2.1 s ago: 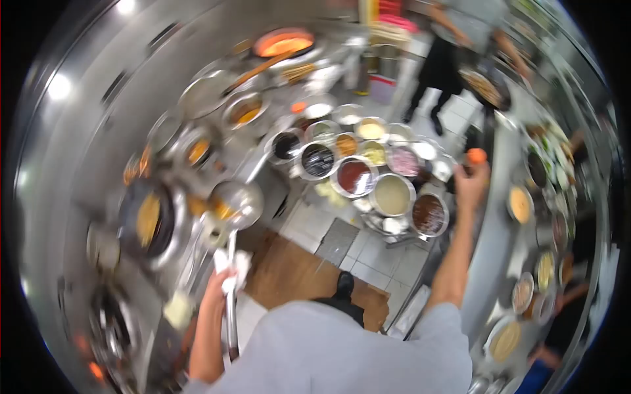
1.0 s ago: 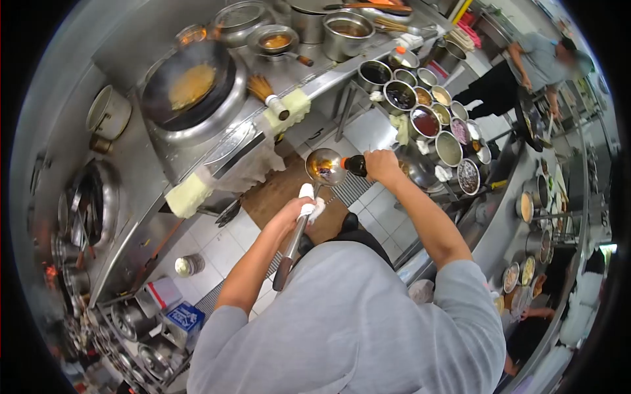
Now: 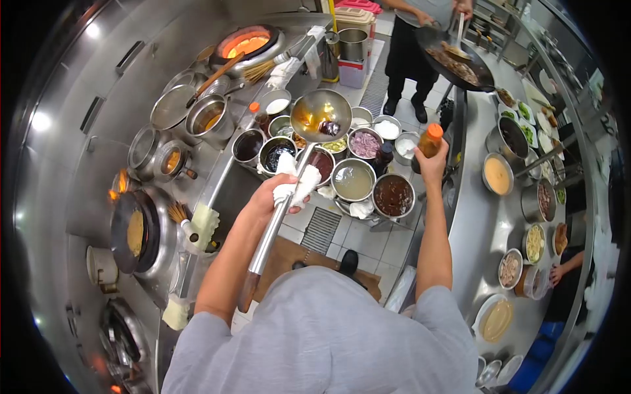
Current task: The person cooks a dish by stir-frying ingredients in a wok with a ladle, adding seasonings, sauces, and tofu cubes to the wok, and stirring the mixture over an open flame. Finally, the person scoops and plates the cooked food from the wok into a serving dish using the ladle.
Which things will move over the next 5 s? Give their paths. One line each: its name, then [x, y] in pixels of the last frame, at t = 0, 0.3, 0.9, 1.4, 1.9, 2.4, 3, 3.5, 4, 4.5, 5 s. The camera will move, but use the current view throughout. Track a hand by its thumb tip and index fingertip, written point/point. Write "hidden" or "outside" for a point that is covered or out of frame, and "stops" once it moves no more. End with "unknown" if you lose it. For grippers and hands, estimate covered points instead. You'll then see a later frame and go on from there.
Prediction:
long steel ladle with wooden grip: [298, 172] [268, 190] [171, 219] [173, 220] [173, 218] [171, 217] [179, 211] [237, 170] [274, 150] [279, 147] [284, 142]
white cloth: [297, 180] [268, 190] [171, 223] [174, 222] [168, 214] [165, 213] [178, 210] [235, 175] [272, 155] [280, 148] [286, 143]
sauce bottle with orange cap: [427, 147] [416, 153] [409, 157] [403, 160] stops
small metal seasoning spoon: hidden hidden hidden hidden hidden hidden hidden [362, 119] [360, 113] [359, 116] [353, 108]
left hand: [294, 175]/[308, 176] [266, 186]/[275, 186] [172, 221]/[176, 221] [172, 215]/[176, 217] [169, 210]/[169, 209] [165, 209]/[165, 210] [175, 204]/[182, 204] [233, 172]/[244, 175] [272, 152]/[277, 157] [281, 145]/[284, 150] [288, 140]/[290, 143]
right hand: [416, 144]/[437, 135] [405, 154]/[420, 145] [400, 155]/[409, 148] [406, 168]/[420, 152] [420, 147]/[431, 135] [408, 142]/[418, 130] [382, 121]/[383, 118] [373, 112]/[374, 115] [374, 110]/[372, 112] stops

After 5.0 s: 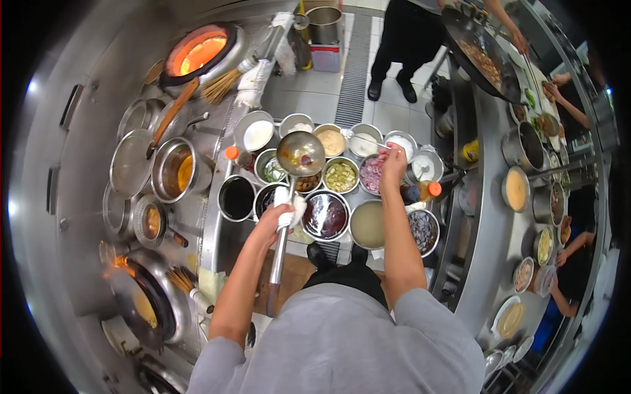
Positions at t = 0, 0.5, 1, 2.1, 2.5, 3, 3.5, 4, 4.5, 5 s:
long steel ladle with wooden grip: [287, 207] [285, 204] [266, 214] [277, 202] [265, 218] [261, 221] [265, 210] [241, 287] [146, 336] [142, 325]
white cloth: [289, 207] [286, 208] [266, 222] [278, 202] [266, 221] [262, 224] [268, 206] [239, 281] [164, 339] [270, 383]
small metal seasoning spoon: [364, 139] [351, 134] [336, 137] [325, 129] [298, 126] [299, 131] [306, 128] hidden hidden hidden
left hand: [292, 205]/[293, 204] [286, 205]/[293, 206] [266, 220]/[270, 218] [279, 199]/[281, 202] [267, 219]/[271, 219] [262, 222]/[267, 223] [267, 204]/[273, 206] [238, 281]/[248, 281] [156, 337]/[161, 329] [267, 381]/[268, 379]
right hand: [394, 143]/[386, 141] [365, 127]/[361, 128] [353, 127]/[350, 129] [337, 113]/[333, 117] [311, 115]/[310, 118] [311, 121]/[308, 123] [318, 113]/[318, 111] [320, 177]/[322, 162] [182, 361]/[175, 354] [159, 331]/[149, 318]

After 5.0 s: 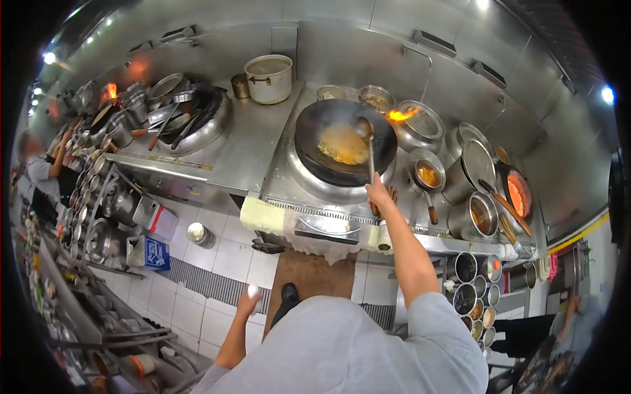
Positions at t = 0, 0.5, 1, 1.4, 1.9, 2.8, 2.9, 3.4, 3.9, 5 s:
long steel ladle with wooden grip: [371, 158] [366, 149] [357, 163] [377, 151] [365, 159] [352, 143] [342, 154] [347, 167] [375, 167] [439, 126]
white cloth: [254, 295] [236, 309] [239, 309] [243, 310] [242, 311] [243, 319] [242, 317] [235, 298] [242, 303] [293, 239]
left hand: [261, 292]/[256, 290] [242, 304]/[241, 304] [246, 304]/[245, 304] [251, 309]/[249, 308] [247, 306]/[246, 305] [247, 314]/[247, 313] [247, 312]/[247, 311] [241, 294]/[241, 293] [247, 302]/[246, 300] [288, 227]/[299, 228]
right hand: [368, 183]/[379, 170] [366, 174]/[374, 158] [365, 194]/[370, 178] [373, 177]/[383, 165] [365, 184]/[372, 174] [360, 173]/[364, 153] [364, 186]/[359, 164] [364, 200]/[365, 176] [409, 201]/[400, 177] [437, 144]/[439, 140]

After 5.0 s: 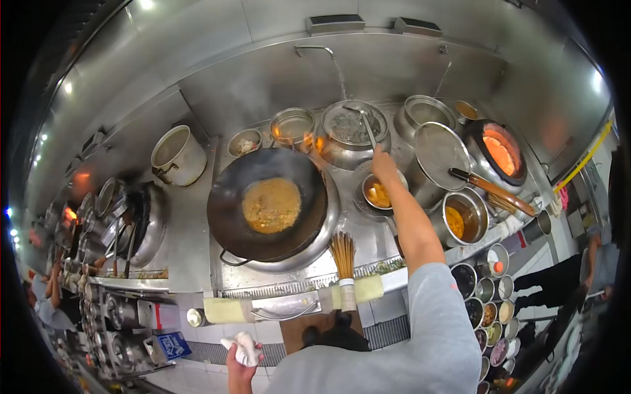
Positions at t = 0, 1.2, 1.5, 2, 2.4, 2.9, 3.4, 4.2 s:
long steel ladle with wooden grip: [370, 133] [516, 313] [508, 305] [501, 292] [500, 289] [501, 288] [506, 285] [524, 297]
white cloth: [243, 349] [467, 329] [506, 276] [491, 245] [490, 246] [491, 246] [492, 247] [455, 307]
left hand: [232, 341]/[245, 335] [473, 329]/[471, 322] [513, 277]/[511, 269] [492, 253]/[488, 242] [492, 254]/[487, 241] [494, 255]/[488, 245] [495, 255]/[489, 244] [465, 304]/[460, 298]
right hand: [375, 158]/[377, 151] [498, 332]/[500, 327] [497, 321]/[502, 312] [490, 309]/[498, 304] [490, 306]/[500, 301] [492, 304]/[500, 300] [499, 300]/[500, 297] [515, 318]/[516, 307]

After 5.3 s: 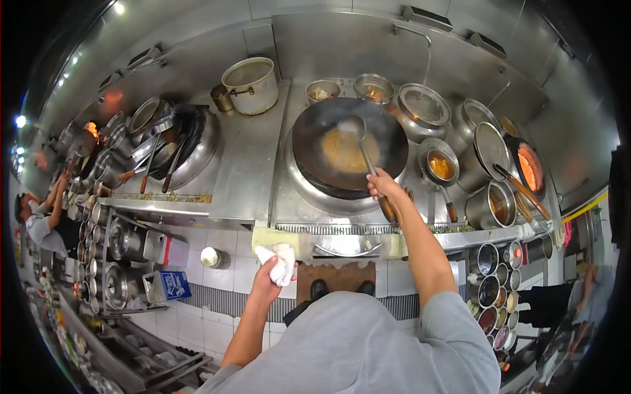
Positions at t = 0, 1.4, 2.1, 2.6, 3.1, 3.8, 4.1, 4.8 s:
long steel ladle with wooden grip: [368, 163] [501, 222] [390, 159] [386, 174] [382, 168] [389, 157] [367, 170] [371, 193]
white cloth: [278, 262] [327, 206] [306, 248] [269, 268] [273, 258] [271, 275] [272, 281] [322, 281]
left hand: [275, 254]/[286, 249] [324, 191]/[333, 197] [302, 239]/[311, 237] [265, 259]/[274, 256] [270, 250]/[277, 246] [268, 267]/[274, 263] [269, 274]/[275, 270] [328, 278]/[326, 273]
right hand: [369, 175]/[370, 171] [504, 222]/[505, 226] [396, 182]/[402, 166] [389, 194]/[391, 176] [389, 198]/[392, 176] [391, 179]/[396, 163] [389, 199]/[387, 176] [403, 210]/[405, 195]

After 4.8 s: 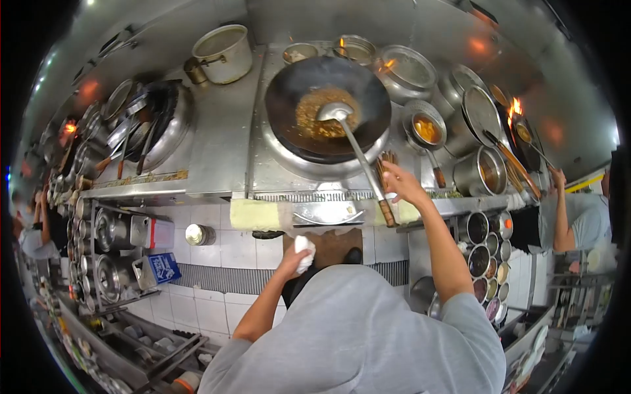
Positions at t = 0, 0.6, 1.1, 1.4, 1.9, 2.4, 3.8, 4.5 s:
white cloth: [304, 252] [368, 242] [371, 244] [370, 247] [305, 266] hidden hidden hidden
small steel bowl: [426, 128] [426, 128] [426, 128] [427, 126] [448, 111] [446, 268] outside outside
left hand: [309, 248]/[308, 243] [365, 230]/[368, 232] [368, 235]/[368, 231] [371, 237]/[368, 237] [307, 271]/[303, 265] unknown
right hand: [386, 174]/[387, 158] [442, 208]/[441, 198] [437, 140]/[434, 143] [439, 128]/[439, 130] [457, 108]/[457, 107] [446, 287]/[445, 290] outside outside

